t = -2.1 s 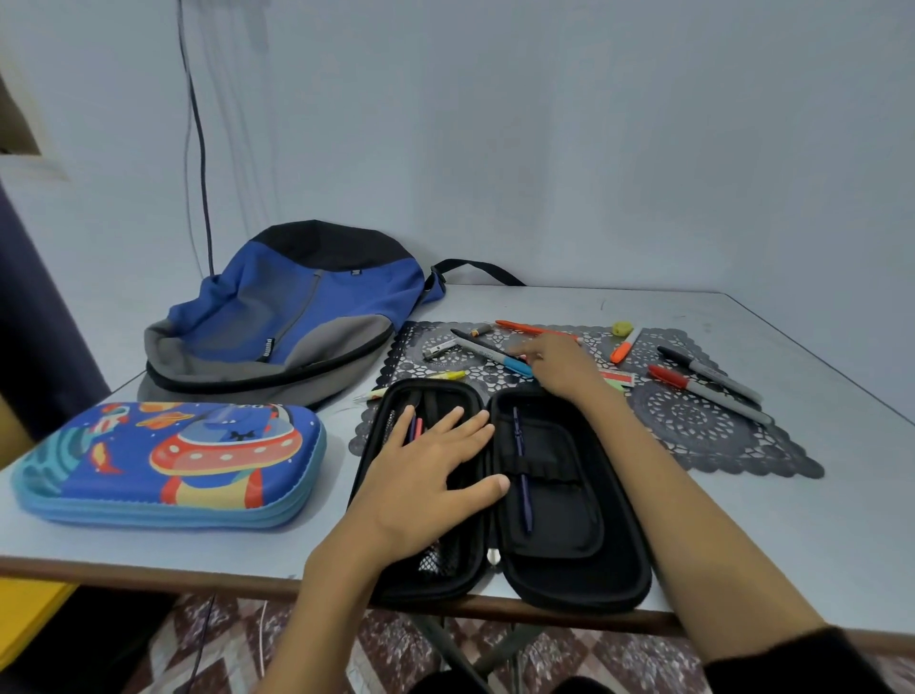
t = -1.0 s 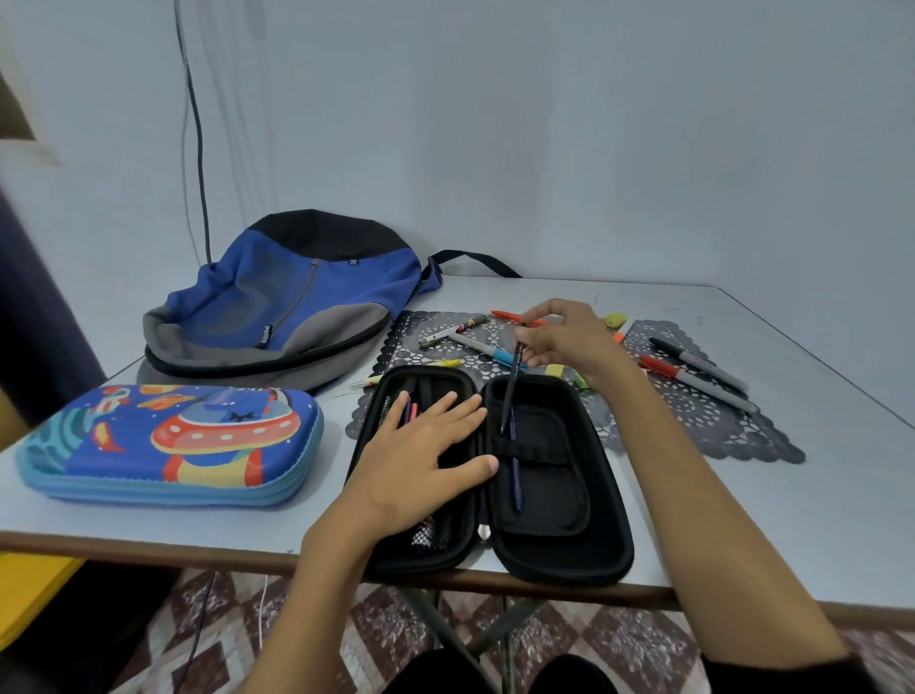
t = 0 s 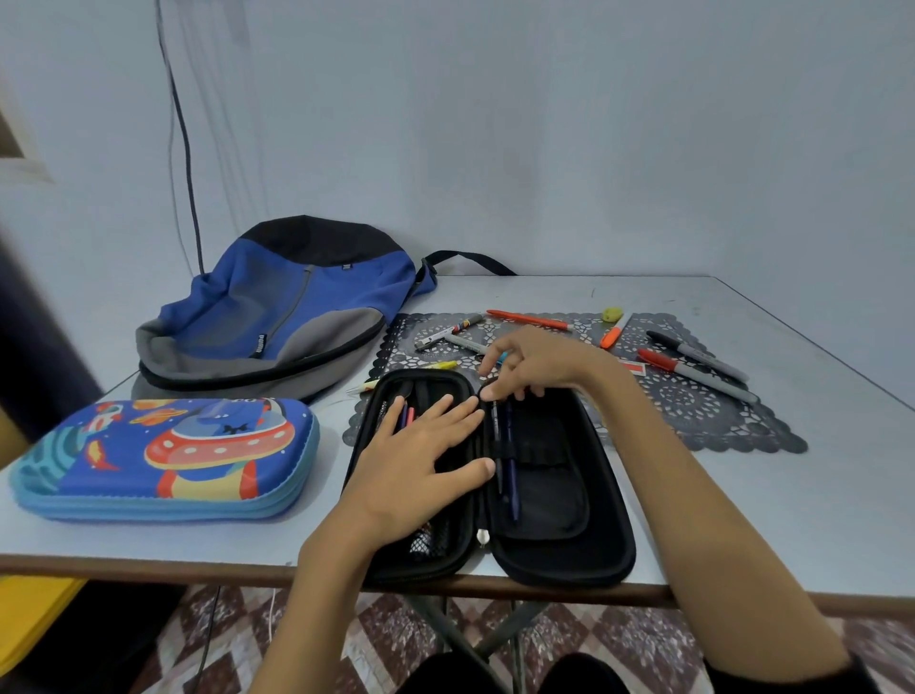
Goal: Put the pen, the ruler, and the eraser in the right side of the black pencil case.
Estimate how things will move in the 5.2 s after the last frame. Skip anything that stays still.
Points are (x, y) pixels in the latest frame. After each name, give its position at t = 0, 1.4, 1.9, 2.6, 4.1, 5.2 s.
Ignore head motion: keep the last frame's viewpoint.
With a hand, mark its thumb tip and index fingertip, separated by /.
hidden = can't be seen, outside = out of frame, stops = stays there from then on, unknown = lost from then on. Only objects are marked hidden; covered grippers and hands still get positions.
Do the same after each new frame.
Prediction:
yellow pen: (429, 368) (429, 368) (429, 368) (429, 368) (527, 395) (524, 457)
right hand: (482, 396)/(482, 376) (522, 341)/(516, 337) (523, 361)/(520, 355) (461, 372)/(451, 351) (527, 349)/(520, 348) (513, 403)/(508, 403)

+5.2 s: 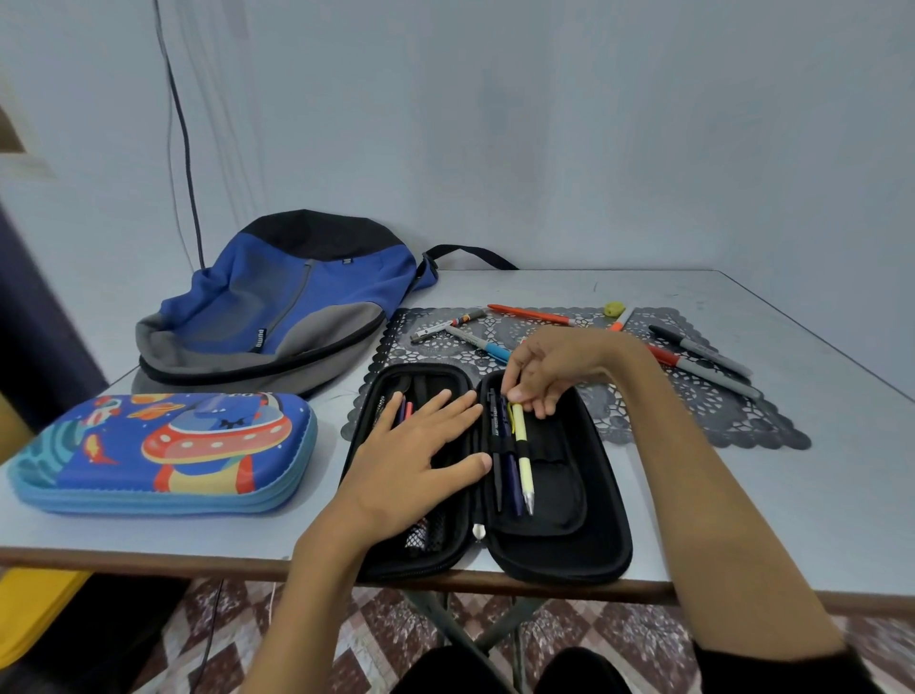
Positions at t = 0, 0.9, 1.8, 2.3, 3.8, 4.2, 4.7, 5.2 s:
white and grey patterned pen: (448, 325) (448, 325) (473, 276) (561, 303) (541, 461) stops
right hand: (513, 398)/(508, 398) (497, 326)/(490, 323) (481, 256)/(476, 243) (576, 265)/(583, 245) (522, 400)/(519, 398) (526, 396)/(521, 389) (570, 325)/(568, 312) (563, 328)/(567, 314)

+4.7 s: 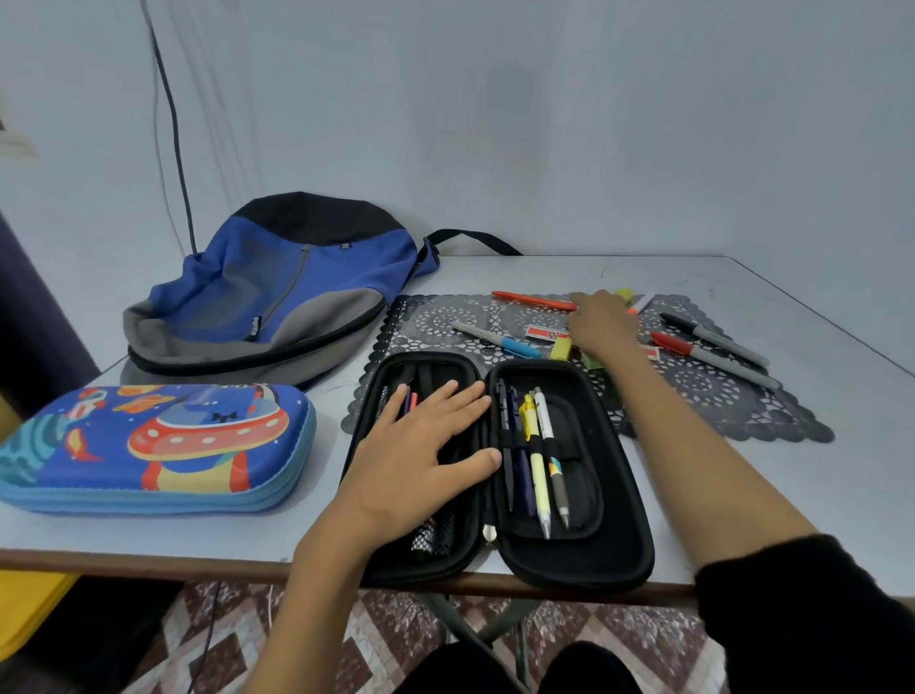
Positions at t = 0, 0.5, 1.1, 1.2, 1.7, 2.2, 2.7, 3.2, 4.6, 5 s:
orange pen: (535, 301) (533, 306) (554, 292) (549, 327) (560, 381) (564, 420) (562, 425) (570, 455) (494, 458) hidden
black pencil case's inner flap: (552, 465) (552, 465) (552, 465) (552, 465) (552, 465) (552, 465) (552, 465) (552, 465) (498, 434) (509, 438)
left hand: (502, 451)/(499, 387) (500, 450)/(499, 386) (500, 453)/(501, 387) (499, 454)/(500, 387) (501, 455)/(500, 390) (500, 455)/(499, 390) (501, 455)/(500, 388) (501, 455)/(500, 388) (488, 401)/(493, 339) (489, 408)/(495, 342)
right hand: (578, 312)/(575, 300) (571, 316)/(575, 302) (592, 235)/(577, 235) (574, 260)/(562, 261) (557, 316)/(549, 324) (538, 358)/(538, 357) (544, 366)/(540, 365) (542, 389)/(536, 384) (491, 383)/(477, 358) (605, 337)/(578, 323)

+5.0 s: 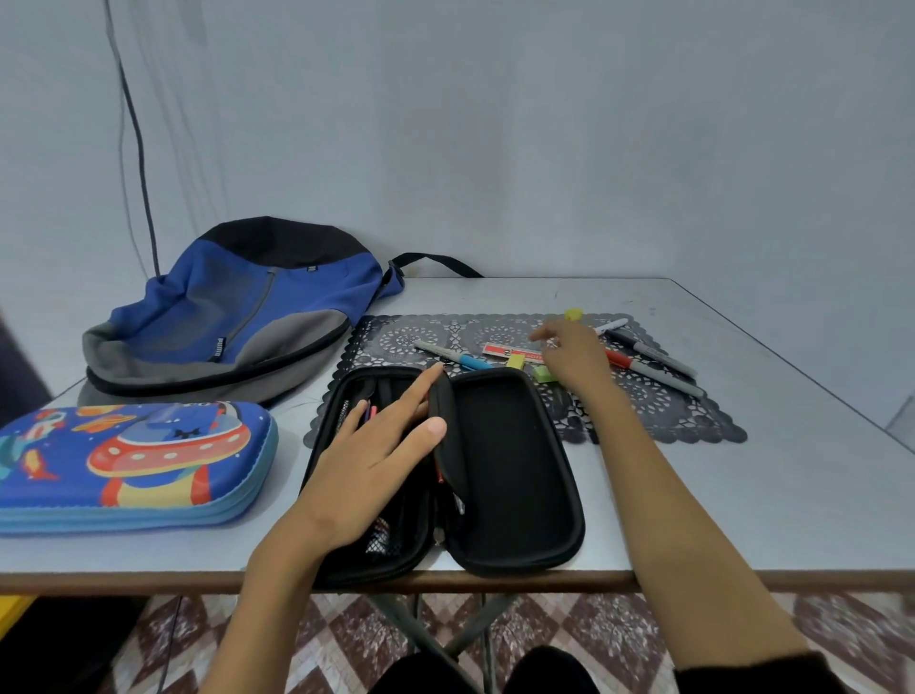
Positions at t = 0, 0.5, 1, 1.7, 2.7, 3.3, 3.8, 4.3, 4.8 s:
red and white ruler: (520, 353) (515, 361) (518, 319) (483, 444) (481, 486) stops
red-capped grey marker: (655, 373) (655, 373) (655, 373) (655, 373) (675, 381) (572, 360) (487, 457) (475, 483) (472, 483)
right hand: (554, 352)/(531, 340) (538, 369)/(534, 366) (528, 326)/(525, 326) (471, 412)/(462, 374) (583, 352)/(574, 342) (565, 326)/(561, 303) (480, 416)/(469, 400) (469, 429)/(462, 419) (507, 359)/(502, 353)

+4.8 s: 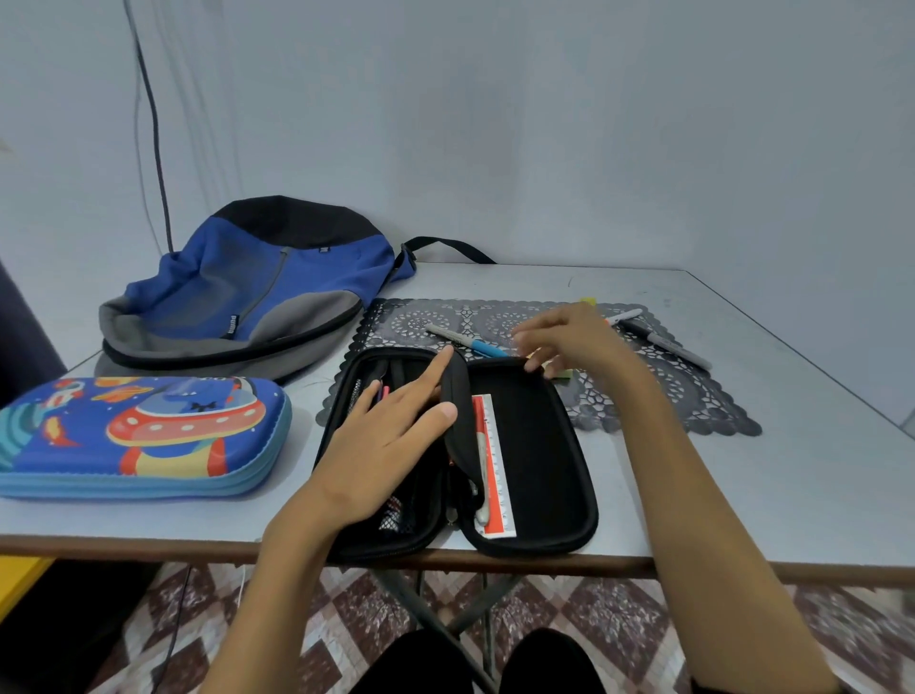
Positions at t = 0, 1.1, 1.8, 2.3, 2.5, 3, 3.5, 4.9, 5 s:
black-capped grey marker: (666, 345) (630, 349) (563, 337) (518, 454) (514, 461) (510, 469) (494, 462) stops
orange-capped white marker: (620, 316) (620, 316) (620, 316) (620, 316) (620, 316) (620, 316) (596, 316) (510, 455) (506, 455)
right hand: (520, 346)/(515, 340) (644, 357)/(645, 343) (560, 321)/(569, 288) (500, 416)/(478, 381) (491, 429)/(477, 398) (481, 421)/(477, 396) (583, 334)/(579, 311) (507, 394)/(493, 397) (508, 395)/(489, 396)

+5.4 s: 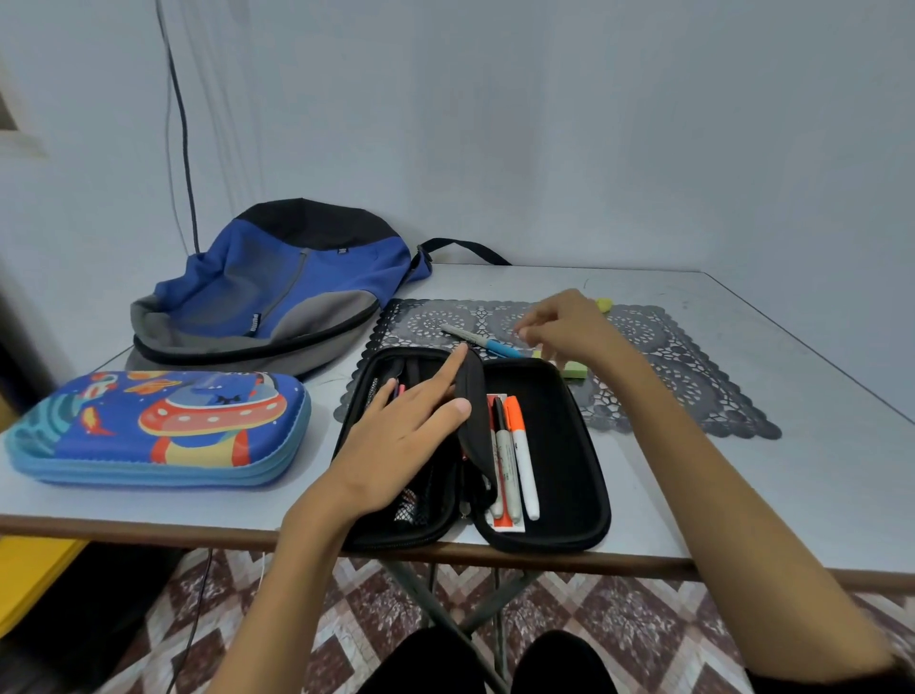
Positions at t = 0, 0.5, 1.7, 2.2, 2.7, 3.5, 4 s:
blue-capped grey marker: (482, 341) (476, 329) (540, 466) stops
green eraser: (573, 369) (573, 369) hidden (573, 370) (499, 365) (501, 384) (501, 384)
right hand: (528, 333)/(521, 334) (502, 335)/(515, 332) (515, 404)/(524, 401) (561, 362)/(557, 354) (504, 371)/(498, 357) (558, 345)/(522, 337) (544, 365)/(534, 359)

